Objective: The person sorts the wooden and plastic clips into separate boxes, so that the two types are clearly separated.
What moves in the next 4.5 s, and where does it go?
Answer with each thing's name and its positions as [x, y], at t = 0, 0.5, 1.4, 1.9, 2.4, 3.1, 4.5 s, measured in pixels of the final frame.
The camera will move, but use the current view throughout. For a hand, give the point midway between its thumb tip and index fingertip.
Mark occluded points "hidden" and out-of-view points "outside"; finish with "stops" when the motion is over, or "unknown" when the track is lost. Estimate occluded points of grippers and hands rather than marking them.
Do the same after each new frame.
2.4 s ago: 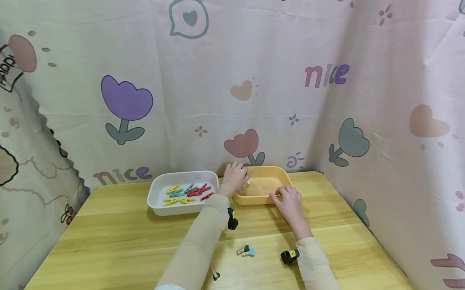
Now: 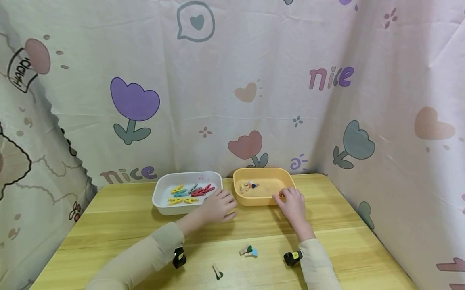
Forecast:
wooden clip with dark heart: [217, 272] [217, 272] [217, 272] [219, 274] [221, 271] [227, 256] [244, 212]
left hand: [231, 212] [220, 238] [208, 267] [210, 271] [210, 271] [216, 256] [234, 212]

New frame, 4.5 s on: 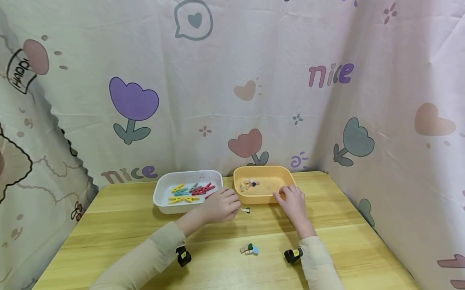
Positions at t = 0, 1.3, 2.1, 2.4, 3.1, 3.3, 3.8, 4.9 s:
wooden clip with dark heart: [244, 210] [257, 179] [259, 178] [260, 177] [257, 188] stops
left hand: [235, 210] [247, 182] [251, 182] [252, 182] [251, 181] [251, 181] [248, 184] [238, 216]

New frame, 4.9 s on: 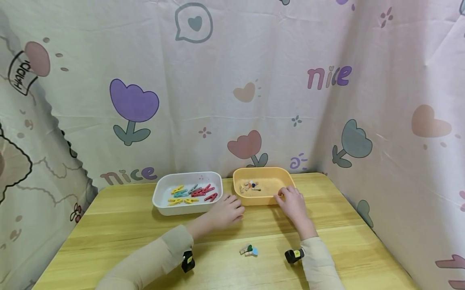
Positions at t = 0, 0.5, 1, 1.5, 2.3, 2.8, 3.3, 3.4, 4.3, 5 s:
wooden clip with green heart: [246, 250] [246, 250] [246, 250] [248, 249] [250, 245] [251, 232] [252, 215] [253, 212] [258, 191] [266, 176]
left hand: [238, 217] [237, 233] [234, 250] [238, 253] [239, 245] [241, 232] [243, 216] [243, 214] [250, 191] [256, 178]

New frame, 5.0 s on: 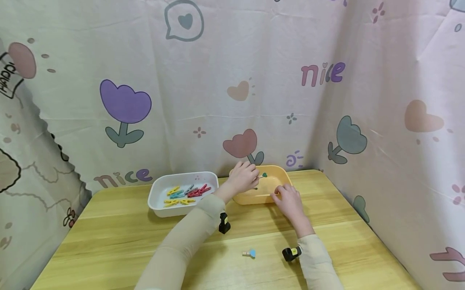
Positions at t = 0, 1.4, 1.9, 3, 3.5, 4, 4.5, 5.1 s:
wooden clip with green heart: [262, 175] [263, 166] [262, 186] stops
left hand: [252, 177] [255, 168] [255, 172] [250, 187] [246, 208] [245, 231] [243, 251] [243, 257]

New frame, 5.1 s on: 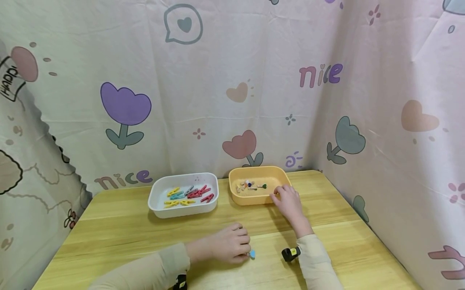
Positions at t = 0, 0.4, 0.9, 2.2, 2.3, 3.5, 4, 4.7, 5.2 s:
wooden clip with light blue heart: [251, 254] [252, 253] [252, 248] [249, 202] [249, 200] [254, 180] [256, 173] [260, 163] [263, 162]
left hand: [242, 257] [243, 256] [244, 251] [242, 205] [242, 203] [248, 183] [251, 176] [254, 166] [257, 165]

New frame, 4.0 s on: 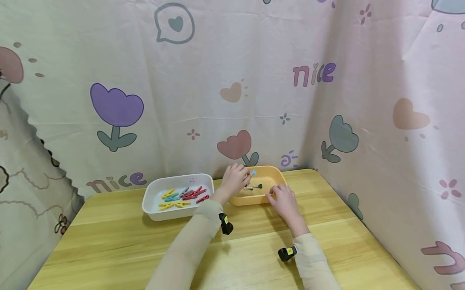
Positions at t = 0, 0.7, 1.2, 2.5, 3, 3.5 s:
wooden clip with light blue heart: [251, 173] [255, 163] [259, 161] [256, 181] stops
left hand: [246, 177] [249, 166] [252, 165] [251, 169] [246, 172] [234, 178]

